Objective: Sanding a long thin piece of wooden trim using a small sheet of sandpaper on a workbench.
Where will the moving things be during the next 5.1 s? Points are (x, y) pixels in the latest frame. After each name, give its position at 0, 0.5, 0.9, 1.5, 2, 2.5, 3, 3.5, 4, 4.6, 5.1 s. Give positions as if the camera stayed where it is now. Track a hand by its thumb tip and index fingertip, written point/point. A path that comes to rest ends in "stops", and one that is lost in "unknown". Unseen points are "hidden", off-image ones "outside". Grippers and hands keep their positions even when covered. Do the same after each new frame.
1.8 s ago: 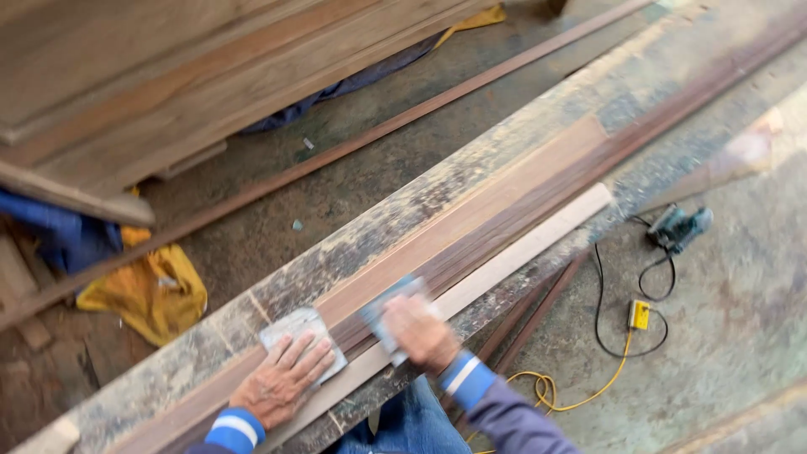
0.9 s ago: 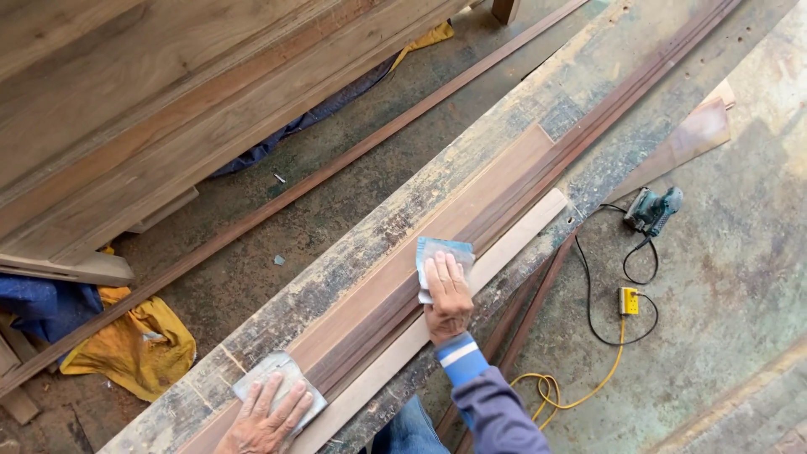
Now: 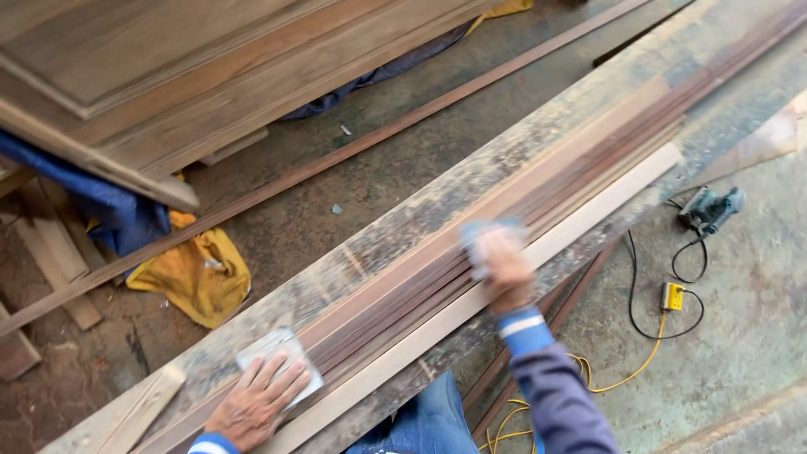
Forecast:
blue-edged folded sandpaper: (490, 245) (448, 269) (357, 324) (429, 278) (420, 294) (417, 309) (453, 281) (441, 292) (437, 294) (436, 291) (427, 291)
right hand: (482, 253)/(482, 241) (433, 276)/(438, 273) (355, 332)/(346, 321) (426, 296)/(427, 277) (416, 306)/(409, 290) (418, 324)/(405, 316) (459, 290)/(448, 284) (442, 306)/(430, 296) (435, 306)/(431, 301) (439, 294)/(438, 291) (433, 312)/(419, 294)

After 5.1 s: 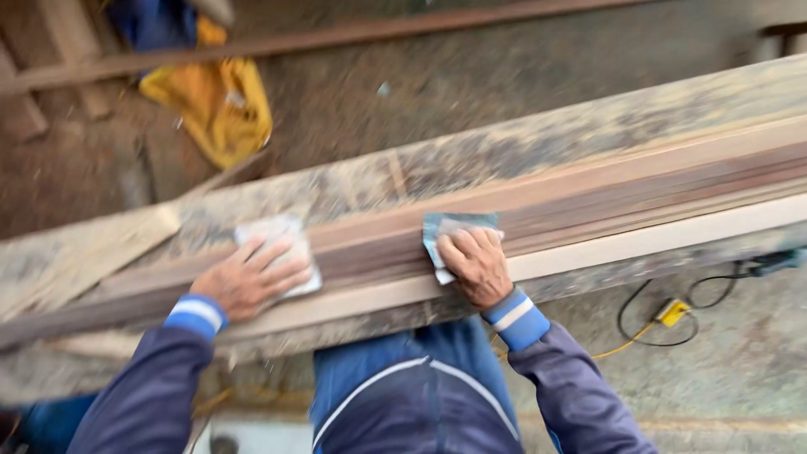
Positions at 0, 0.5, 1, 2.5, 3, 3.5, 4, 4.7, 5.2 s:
blue-edged folded sandpaper: (459, 240) (428, 248) (363, 257) (741, 156) (747, 155) (749, 154) (761, 154) (652, 177) (648, 176)
white-grey sandpaper sheet: (277, 255) (278, 253) (163, 268) (618, 181) (615, 184) (514, 210) (486, 229) (430, 244) (505, 232)
left hand: (274, 291)/(310, 270) (275, 292)/(308, 272) (157, 307)/(177, 279) (605, 230)/(642, 199) (604, 220)/(644, 197) (515, 262)/(541, 223) (486, 272)/(512, 237) (429, 269)/(462, 244) (490, 266)/(522, 236)
right hand: (455, 263)/(449, 240) (416, 264)/(415, 242) (350, 272)/(350, 251) (709, 162)/(738, 142) (713, 158)/(742, 140) (717, 164)/(743, 142) (729, 159)/(749, 142) (635, 195)/(634, 173) (633, 187)/(628, 176)

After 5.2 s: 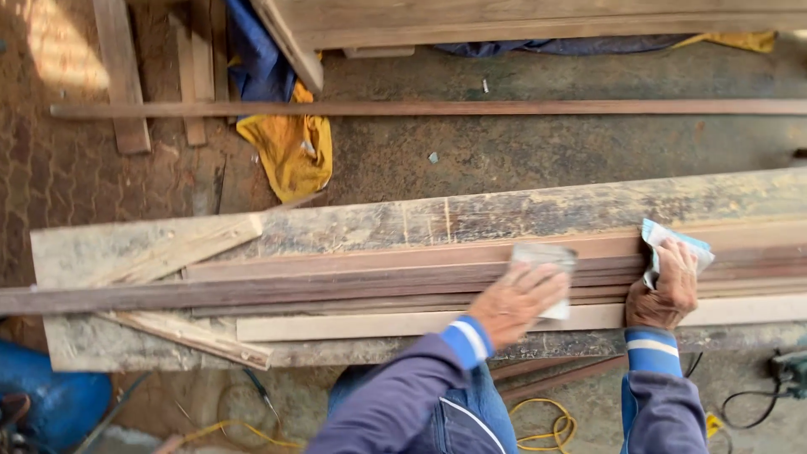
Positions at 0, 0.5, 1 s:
white-grey sandpaper sheet: (542, 280) (487, 280) (461, 273)
left hand: (526, 309)/(558, 285) (488, 308)/(512, 280) (454, 306)/(489, 279)
right hand: (659, 258)/(655, 247) (658, 261)/(654, 248) (646, 268)/(657, 239)

